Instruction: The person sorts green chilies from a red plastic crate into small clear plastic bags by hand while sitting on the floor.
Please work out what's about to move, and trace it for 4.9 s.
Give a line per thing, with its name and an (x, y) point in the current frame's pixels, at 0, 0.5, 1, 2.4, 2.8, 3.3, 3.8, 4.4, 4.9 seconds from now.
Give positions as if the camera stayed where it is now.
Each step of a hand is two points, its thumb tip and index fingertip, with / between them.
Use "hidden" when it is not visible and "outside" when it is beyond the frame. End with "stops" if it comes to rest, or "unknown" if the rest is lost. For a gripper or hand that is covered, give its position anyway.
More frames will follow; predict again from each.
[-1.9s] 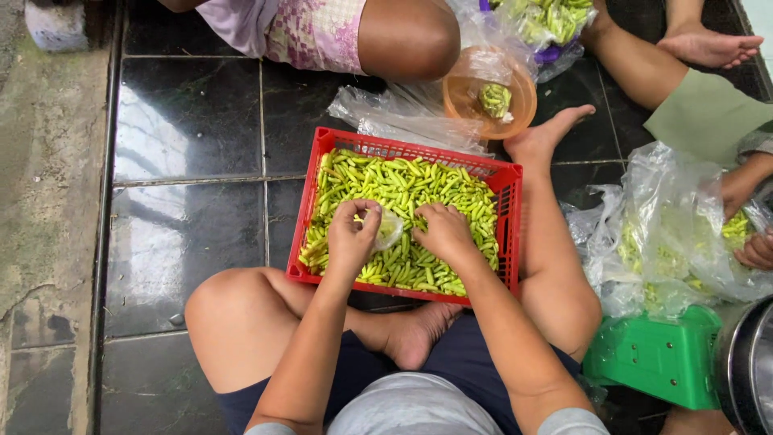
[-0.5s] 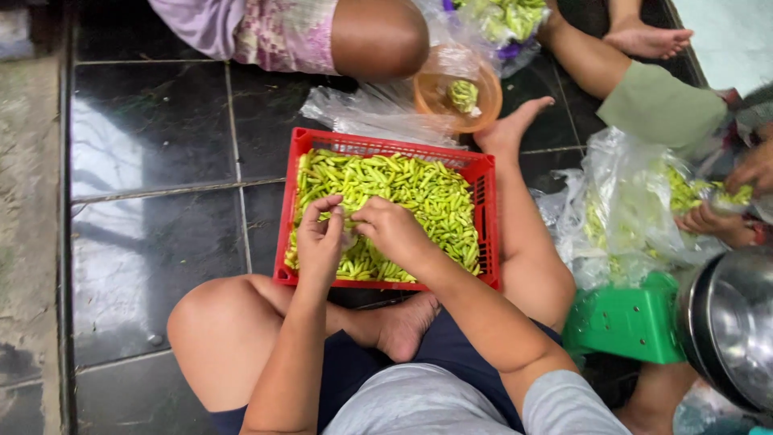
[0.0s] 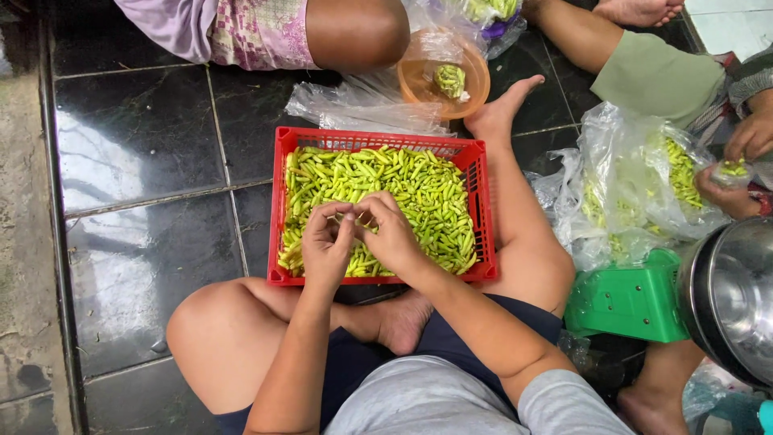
small clear plastic bag of green chilies: (347, 225) (354, 232) (354, 223) (355, 199) (419, 271) (398, 239) (389, 243) (377, 266) (385, 275)
left hand: (347, 216)/(349, 207) (357, 228)/(363, 216) (374, 257)/(330, 189) (346, 210)/(380, 212) (397, 289)/(404, 222) (391, 263)/(376, 210) (372, 239)/(332, 199) (384, 257)/(381, 225) (391, 267)/(383, 263)
right hand: (347, 232)/(350, 209) (357, 231)/(363, 223) (374, 202)/(389, 205) (379, 241)/(367, 250) (396, 243)/(394, 245) (389, 235)/(387, 241) (385, 254)/(374, 248) (385, 245)/(387, 243) (389, 252)/(396, 254)

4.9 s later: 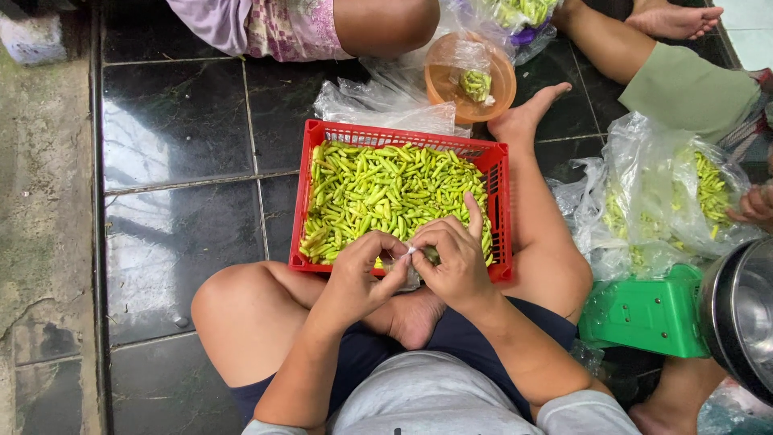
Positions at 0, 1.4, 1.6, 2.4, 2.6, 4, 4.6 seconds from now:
small clear plastic bag of green chilies: (406, 266) (429, 230) (479, 125) (475, 95) stops
small clear plastic bag: hidden hidden hidden hidden (611, 241) (449, 244) (469, 267)
left hand: (411, 258)/(404, 254) (419, 245)/(422, 241) (403, 240)/(406, 235) (398, 239)/(404, 236) (394, 238)/(400, 233) (437, 276)/(427, 273) (463, 272)/(461, 262)
right hand: (410, 245)/(417, 246) (459, 234)/(451, 216) (520, 116)/(568, 96) (563, 252)/(562, 247) (599, 244)/(625, 231) (454, 248)/(456, 244) (484, 291)/(479, 264)

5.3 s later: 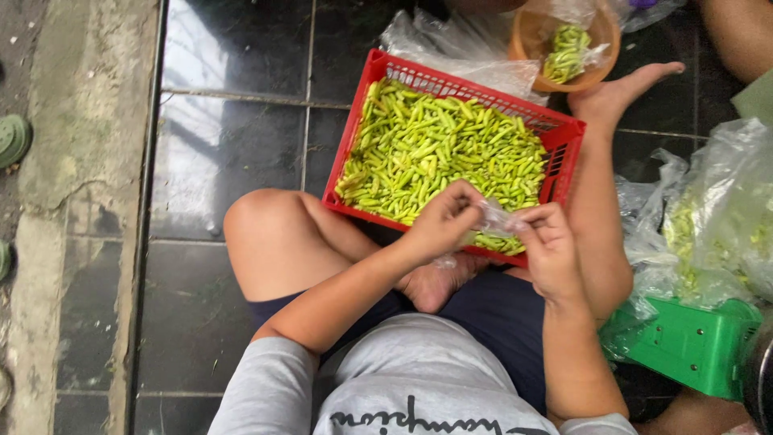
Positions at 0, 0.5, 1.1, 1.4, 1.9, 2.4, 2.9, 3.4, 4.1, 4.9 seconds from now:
small clear plastic bag: (498, 220) (454, 183) (463, 207) (464, 202) (465, 200) (458, 219) (460, 201) (453, 212) (416, 175) (415, 172)
left hand: (485, 215)/(487, 205) (459, 202)/(458, 198) (453, 234)/(443, 218) (452, 221)/(437, 215) (441, 206)/(448, 204) (449, 218)/(450, 219) (453, 211)/(459, 203) (452, 229)/(453, 201) (425, 196)/(412, 154) (431, 192)/(412, 154)
right hand: (521, 223)/(528, 220) (483, 210)/(487, 202) (475, 218)/(481, 220) (456, 231)/(469, 218) (461, 225)/(468, 214) (476, 220)/(474, 223) (471, 217)/(494, 186) (461, 227)/(461, 210) (424, 176)/(421, 140) (419, 168)/(422, 150)

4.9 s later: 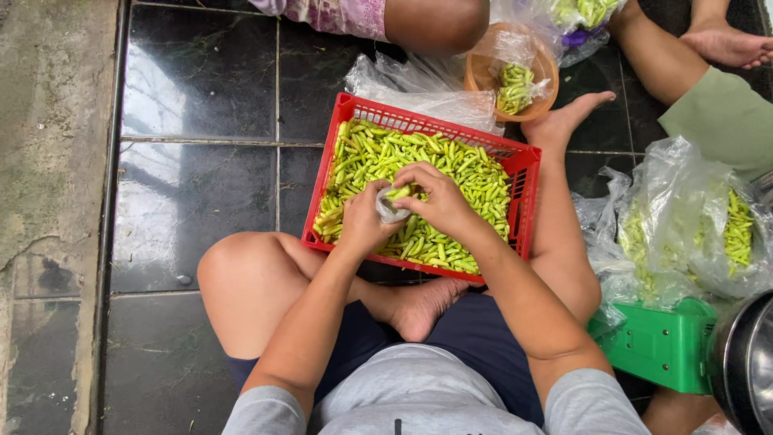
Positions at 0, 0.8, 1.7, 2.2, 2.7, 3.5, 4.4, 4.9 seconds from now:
left hand: (408, 223)/(387, 188) (407, 214)/(382, 178) (405, 221)/(386, 179) (408, 219)/(388, 178) (413, 220)/(385, 171) (412, 218)/(391, 184) (408, 217)/(391, 181) (410, 221)/(395, 178)
right hand: (396, 202)/(398, 185) (404, 214)/(403, 189) (409, 204)/(398, 203) (396, 202)/(396, 200) (408, 224)/(408, 184) (425, 192)/(422, 182) (406, 201)/(396, 202) (394, 207)/(385, 202)

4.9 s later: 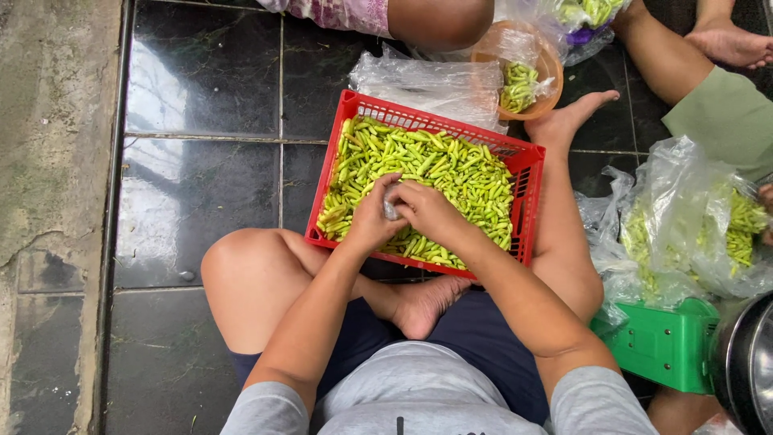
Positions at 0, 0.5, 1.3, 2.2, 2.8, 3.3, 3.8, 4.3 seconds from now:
small clear plastic bag: (393, 205) (401, 201) (397, 199) (388, 197) (391, 201) (397, 197) (405, 186) (445, 209)
left hand: (414, 218)/(399, 175) (414, 228)/(393, 172) (412, 215)/(394, 181) (409, 212)/(392, 181) (413, 218)/(402, 180) (390, 199)/(384, 187) (374, 167)/(373, 134) (425, 242)/(426, 202)
right hand: (398, 205)/(390, 199) (430, 238)/(422, 210) (417, 188)/(417, 173) (402, 198)/(400, 192) (401, 208)/(394, 201) (409, 193)/(414, 183) (434, 165)/(437, 158) (469, 167)/(467, 151)

